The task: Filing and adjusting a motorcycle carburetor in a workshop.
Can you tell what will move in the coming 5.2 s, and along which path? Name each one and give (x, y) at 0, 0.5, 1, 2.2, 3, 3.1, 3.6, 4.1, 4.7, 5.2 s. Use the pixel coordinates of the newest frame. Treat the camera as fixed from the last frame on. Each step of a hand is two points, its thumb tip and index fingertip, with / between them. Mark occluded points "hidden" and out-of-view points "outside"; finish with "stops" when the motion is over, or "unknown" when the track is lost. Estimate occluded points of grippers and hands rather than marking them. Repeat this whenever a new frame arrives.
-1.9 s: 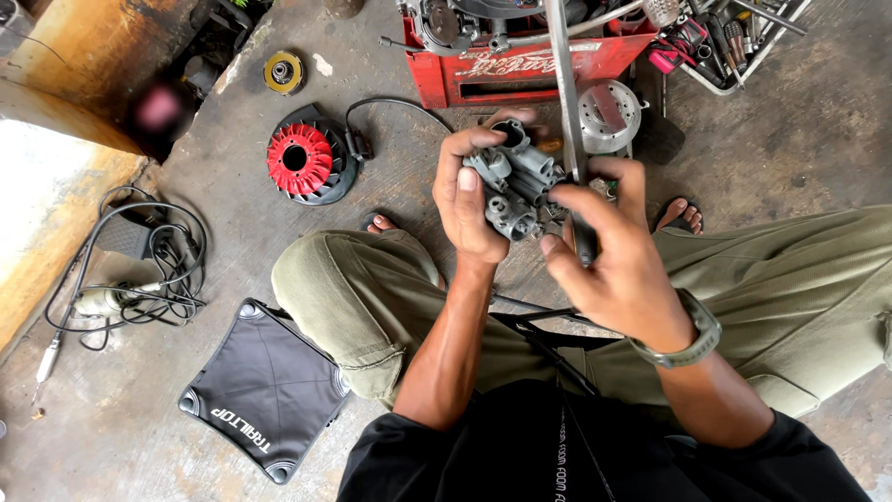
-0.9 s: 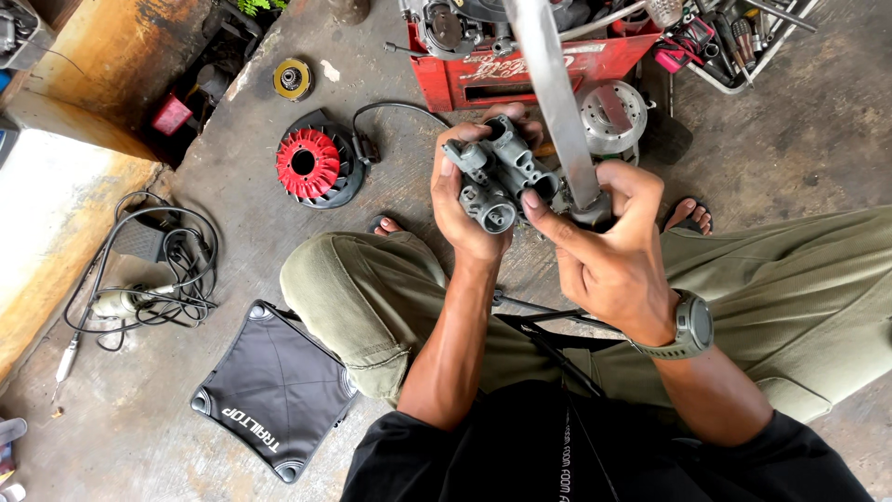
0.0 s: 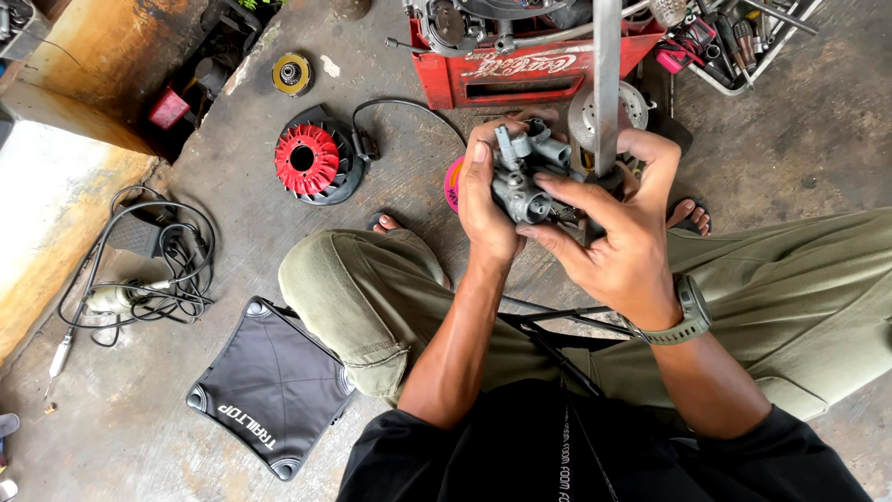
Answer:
grey metal carburetor: (530, 174) (480, 143) (403, 139) (412, 131) (501, 171) (508, 174) (535, 182) (549, 190) (561, 194) (568, 195)
flat metal file with yellow-black handle: (606, 98) (674, 98) (497, 123) (529, 84) (550, 120) stops
yellow and black screwdriver: hidden (521, 194) (521, 194) (521, 194) (573, 193) (591, 175) (706, 110) (676, 135) stops
left hand: (484, 150)/(525, 134) (424, 124)/(471, 113) (353, 137)/(378, 107) (355, 131)/(393, 103) (448, 149)/(479, 133) (460, 149)/(488, 136) (500, 153)/(520, 152) (518, 154)/(540, 154) (532, 156)/(540, 166) (538, 153)/(552, 158)
right hand: (527, 228)/(546, 178) (662, 140)/(689, 83) (565, 183)/(563, 151) (534, 182)/(540, 187) (575, 217)/(592, 191) (603, 199)/(612, 171) (776, 98)/(784, 70) (734, 110)/(762, 84) (749, 77)/(756, 69) (754, 79)/(765, 65)

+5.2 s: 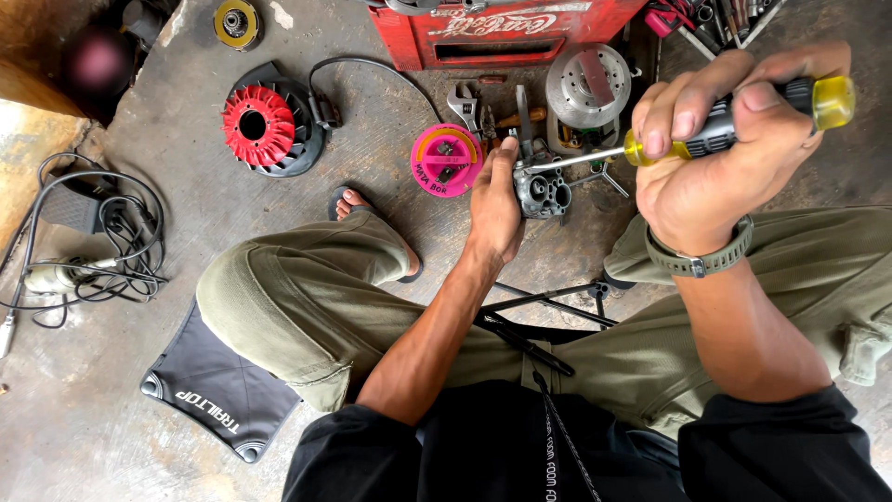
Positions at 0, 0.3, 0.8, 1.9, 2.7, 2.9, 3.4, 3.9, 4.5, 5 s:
grey metal carburetor: (541, 188) (544, 190) (554, 198) (532, 181) (528, 184) (525, 181) (523, 187) (526, 201) (535, 195) (533, 196)
yellow and black screwdriver: (662, 144) (666, 148) (677, 180) (621, 150) (588, 133) (565, 117) (563, 119) (571, 133) (578, 138) (570, 135)
left hand: (510, 142)/(525, 147) (512, 142)/(528, 143) (521, 150)/(540, 155) (494, 137)/(525, 140) (490, 146)/(515, 149) (485, 150)/(504, 149) (486, 160)/(502, 162) (492, 164)/(529, 160) stops
right hand: (746, 93)/(760, 78) (748, 102)/(771, 88) (713, 158)/(739, 134) (744, 145)/(821, 29) (658, 105)/(715, 12) (606, 88)/outside (598, 91)/(623, 31) (589, 113)/(611, 38) (585, 123)/(615, 45) (584, 123)/(613, 48)

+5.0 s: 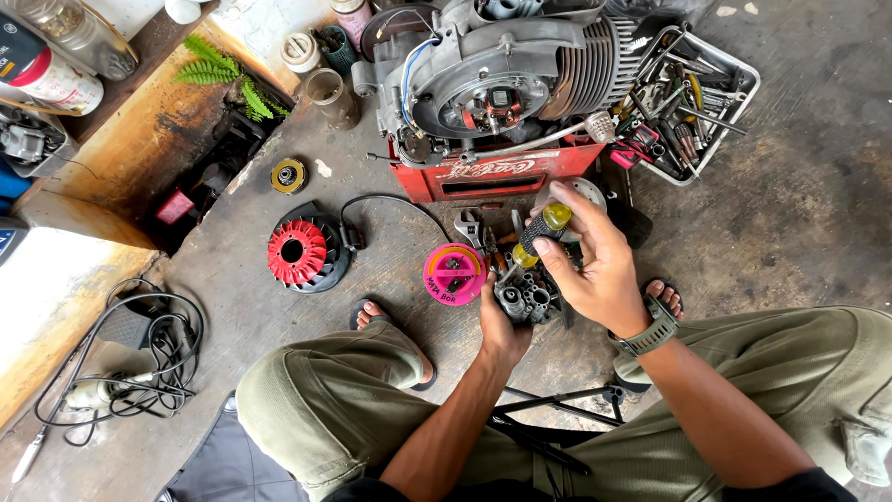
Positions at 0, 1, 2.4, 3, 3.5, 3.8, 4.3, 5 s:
grey metal carburetor: (525, 297) (526, 296) (524, 291) (526, 288) (524, 284) (524, 283) (507, 280) (509, 279)
yellow and black screwdriver: (530, 248) (539, 248) (547, 240) (548, 239) (580, 226) (580, 237) (535, 263) (538, 261)
left hand: (490, 269)/(523, 269) (491, 270)/(526, 269) (492, 264)/(524, 264) (493, 260)/(521, 261) (493, 256)/(506, 258) (493, 252)/(504, 256) (484, 250)/(495, 262) (481, 249)/(496, 265)
right hand: (540, 239)/(549, 192) (551, 241)/(579, 182) (560, 236)/(590, 175) (561, 233)/(596, 173) (597, 216)/(620, 170) (556, 242)/(564, 232) (514, 274)/(513, 270) (515, 268)/(516, 265)

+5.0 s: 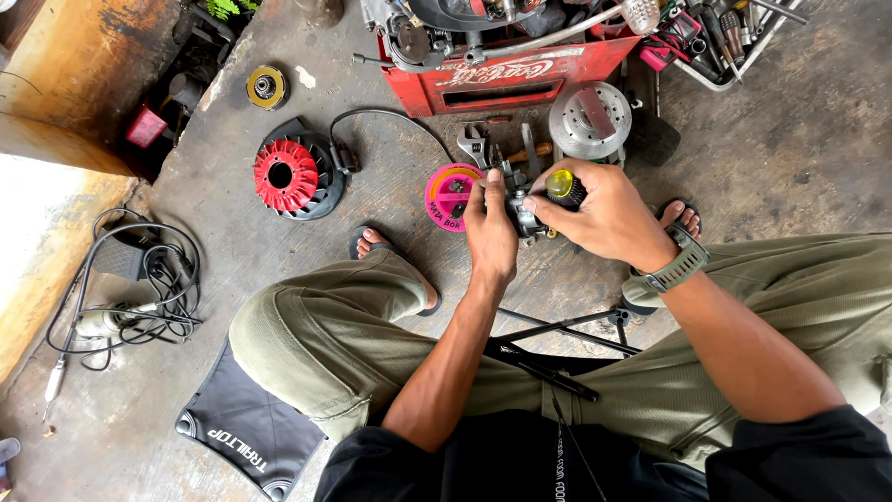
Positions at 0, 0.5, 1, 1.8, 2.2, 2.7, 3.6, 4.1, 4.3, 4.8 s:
left hand: (492, 174)/(508, 192) (501, 169)/(521, 184) (498, 168)/(518, 180) (503, 168)/(523, 180) (500, 164)/(521, 176) (500, 164)/(519, 171) stops

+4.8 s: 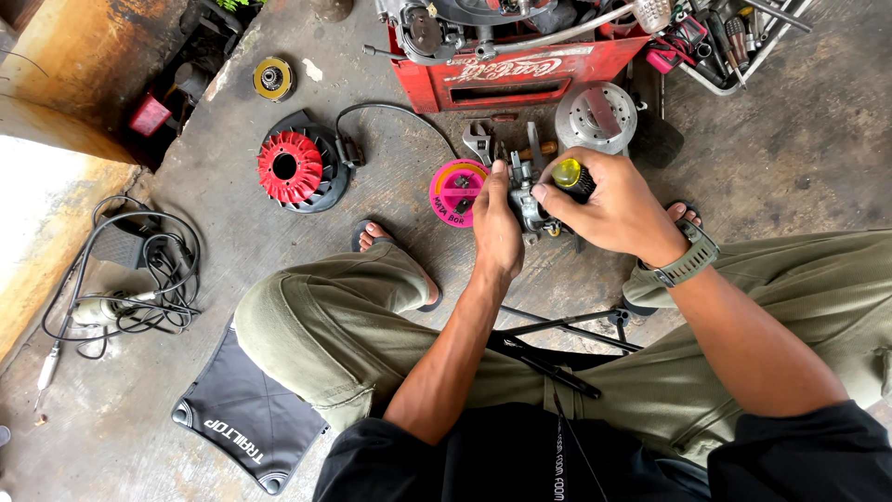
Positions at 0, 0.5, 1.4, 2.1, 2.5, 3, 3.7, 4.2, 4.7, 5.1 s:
grey metal carburetor: (528, 201) (529, 200) (527, 201) (459, 176) (392, 175) (402, 172) (443, 174) (504, 185) (509, 189) (523, 194)
yellow and black screwdriver: (571, 179) (573, 179) (571, 180) (596, 161) (503, 177) (487, 188) (557, 120) (572, 220) (552, 234) (658, 200)
small carburetor jet screw: hidden hidden hidden (541, 160) (481, 198) hidden hidden hidden hidden hidden
left hand: (508, 159)/(526, 162) (506, 158)/(525, 163) (503, 155)/(522, 162) (406, 151)/(454, 140) (331, 169)/(378, 146) (352, 165)/(387, 141) (399, 160)/(429, 141) (462, 158)/(494, 143) (481, 163)/(506, 150) (486, 167)/(517, 154)
right hand: (546, 189)/(541, 180) (545, 191)/(541, 182) (542, 193)/(537, 178) (553, 161)/(554, 150) (492, 188)/(498, 188) (479, 201)/(488, 199) (535, 123)/(540, 124) (523, 220)/(530, 200) (520, 222)/(525, 221) (659, 180)/(650, 166)

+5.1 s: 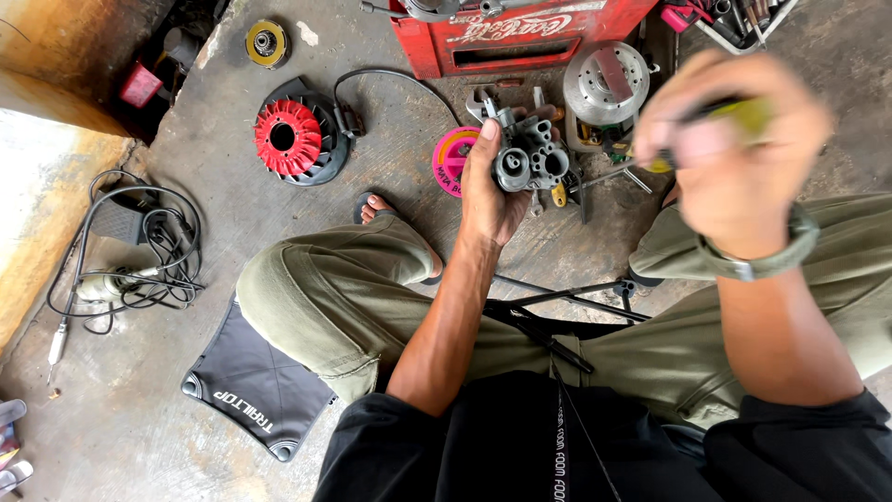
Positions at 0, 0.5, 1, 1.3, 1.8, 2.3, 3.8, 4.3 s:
grey metal carburetor: (528, 156) (543, 160) (541, 162) (544, 181) (536, 183) (532, 177) stops
yellow and black screwdriver: (676, 151) (687, 161) (662, 150) (667, 146) (643, 146) (597, 150) (578, 140) (584, 140)
left hand: (489, 127)/(522, 112) (517, 131)/(540, 119) (517, 132)/(548, 130) (519, 151)/(540, 145) (520, 155)/(544, 152) (512, 151)/(536, 148) (499, 145)/(524, 145) (506, 148)/(528, 150)
right hand: (679, 127)/(668, 114) (816, 108)/(757, 119) (740, 110)/(697, 116) (641, 131)/(641, 135) (609, 159)/(644, 120) (597, 175)/(610, 110) (566, 143)/(572, 90) (581, 139)/(576, 88)

